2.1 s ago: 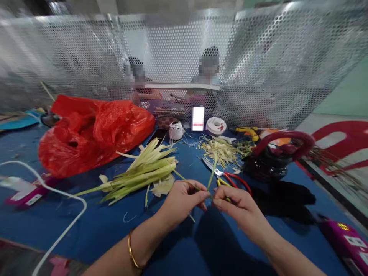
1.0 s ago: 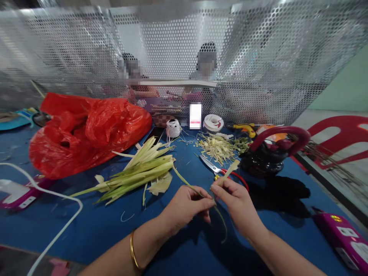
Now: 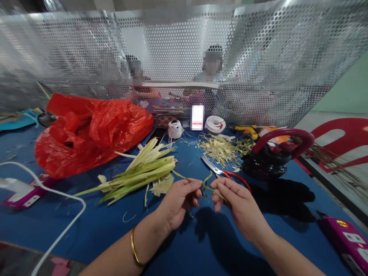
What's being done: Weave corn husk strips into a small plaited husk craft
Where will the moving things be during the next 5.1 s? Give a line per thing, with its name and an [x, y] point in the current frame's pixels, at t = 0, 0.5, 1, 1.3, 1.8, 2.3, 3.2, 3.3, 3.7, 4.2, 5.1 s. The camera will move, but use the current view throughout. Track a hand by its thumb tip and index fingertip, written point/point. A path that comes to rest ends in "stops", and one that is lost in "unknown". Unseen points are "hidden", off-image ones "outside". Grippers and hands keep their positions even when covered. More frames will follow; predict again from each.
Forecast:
small plaited corn husk craft: [205, 186] [209, 190] [207, 191] [207, 187] [211, 197] [202, 184] [211, 193] [212, 194] [214, 195] [211, 195] [213, 198]
left hand: [204, 183]/[201, 187] [211, 190]/[208, 192] [211, 191]/[204, 190] [207, 185]/[205, 188] [218, 196]/[211, 202] [204, 181]/[202, 187] [215, 191]/[211, 202] [218, 195]/[211, 200] [219, 194]/[216, 198] [214, 196]/[214, 200] [217, 202]/[214, 202]
right hand: [215, 182]/[211, 188] [205, 192]/[209, 201] [206, 192]/[208, 201] [214, 183]/[211, 188] [210, 188]/[215, 196] [208, 192]/[207, 189] [211, 187]/[210, 190] [211, 187]/[212, 192] [213, 187]/[217, 195] [210, 189]/[214, 195] [212, 184]/[217, 198]

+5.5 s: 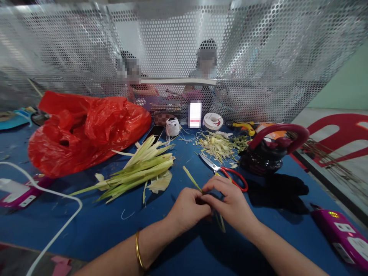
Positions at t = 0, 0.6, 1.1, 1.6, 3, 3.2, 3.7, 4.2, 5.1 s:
small plaited corn husk craft: [206, 196] [208, 192] [204, 181] [206, 185] [201, 178] [201, 177] [199, 175] [210, 194] [200, 187]
left hand: [210, 209]/[214, 214] [221, 210]/[218, 214] [207, 185]/[206, 179] [209, 188]/[207, 182] [200, 173]/[202, 177] [194, 169]/[203, 175] [202, 183]/[200, 173] [217, 194]/[214, 198] [207, 186]/[210, 189]
right hand: [202, 194]/[203, 197] [210, 185]/[211, 192] [199, 196]/[200, 205] [199, 198]/[202, 205] [213, 182]/[208, 188] [221, 175]/[214, 174] [217, 178]/[212, 179] [209, 182]/[211, 186] [208, 196]/[203, 197]

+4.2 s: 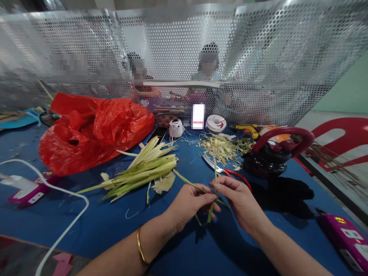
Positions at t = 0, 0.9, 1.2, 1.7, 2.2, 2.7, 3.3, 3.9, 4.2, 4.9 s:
small plaited corn husk craft: [214, 195] [204, 188] [206, 183] [204, 184] [208, 183] [221, 175] [209, 186] [211, 197] [203, 193] [200, 189]
left hand: [221, 195]/[217, 199] [211, 187]/[214, 190] [212, 186]/[216, 185] [209, 182]/[211, 191] [213, 185]/[215, 181] [188, 170]/[189, 164] [215, 186]/[217, 184] [224, 208]/[222, 215] [209, 185]/[211, 189] [204, 181]/[206, 182]
right hand: [213, 184]/[214, 187] [211, 197]/[207, 198] [212, 185]/[209, 181] [210, 189]/[204, 188] [210, 185]/[207, 187] [226, 175]/[222, 177] [216, 187]/[210, 190] [211, 190]/[209, 192] [209, 212]/[201, 214] [200, 217]/[189, 208]

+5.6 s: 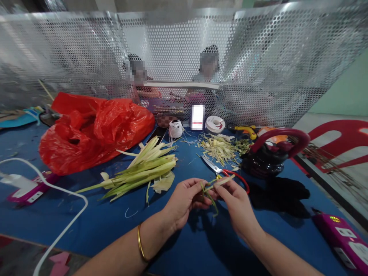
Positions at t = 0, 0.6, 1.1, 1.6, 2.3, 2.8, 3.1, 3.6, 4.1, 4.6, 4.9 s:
small plaited corn husk craft: [205, 189] [200, 186] [204, 188] [215, 192] [201, 183] [202, 182] [204, 184] [205, 188] [203, 184] stops
left hand: [207, 182]/[209, 186] [202, 179]/[204, 182] [208, 180]/[206, 184] [221, 194]/[219, 200] [203, 181]/[206, 184] [201, 178]/[204, 179] [204, 182]/[208, 184] [207, 186]/[211, 189] [203, 184]/[210, 185] [200, 181]/[208, 182] [200, 180]/[207, 182]
right hand: [213, 183]/[214, 187] [211, 198]/[202, 196] [210, 197]/[204, 198] [211, 186]/[211, 190] [214, 193]/[207, 188] [212, 190]/[209, 197] [213, 179]/[207, 181] [224, 175]/[222, 174] [223, 183]/[212, 181] stops

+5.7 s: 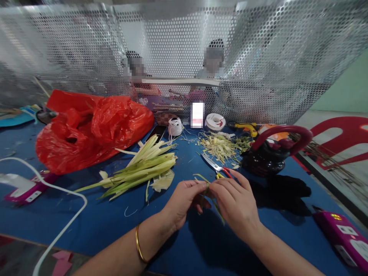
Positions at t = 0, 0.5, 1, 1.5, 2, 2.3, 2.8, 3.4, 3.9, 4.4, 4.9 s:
left hand: [211, 185]/[213, 193] [203, 181]/[210, 183] [206, 182]/[210, 187] [210, 184]/[212, 193] [214, 189]/[218, 200] [213, 188]/[215, 199] [205, 177]/[209, 181] [194, 169]/[198, 176] [202, 177]/[206, 185] [204, 176]/[206, 186] [212, 183]/[213, 182]
right hand: [216, 189]/[207, 190] [214, 183]/[213, 187] [212, 184]/[212, 187] [215, 188]/[207, 188] [213, 181]/[216, 188] [215, 175]/[215, 182] [208, 182]/[213, 196] [211, 181]/[209, 188] [209, 190]/[206, 178] [209, 190]/[204, 184] [212, 190]/[207, 183]

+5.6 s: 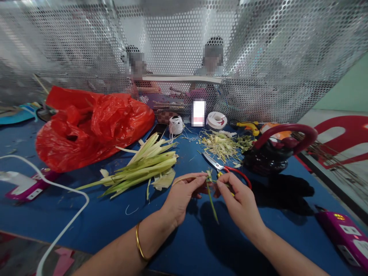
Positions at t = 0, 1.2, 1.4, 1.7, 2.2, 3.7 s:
small plaited corn husk craft: [209, 180] [206, 179] [202, 175] [212, 185] [216, 195] [207, 179]
left hand: [207, 176]/[208, 176] [211, 182]/[207, 176] [207, 177]/[202, 172] [218, 188]/[213, 183] [225, 194]/[221, 197] [211, 182]/[209, 178]
right hand: [218, 182]/[218, 190] [215, 188]/[216, 196] [215, 188]/[217, 199] [215, 180]/[213, 181] [215, 180]/[220, 188] [218, 182]/[216, 182]

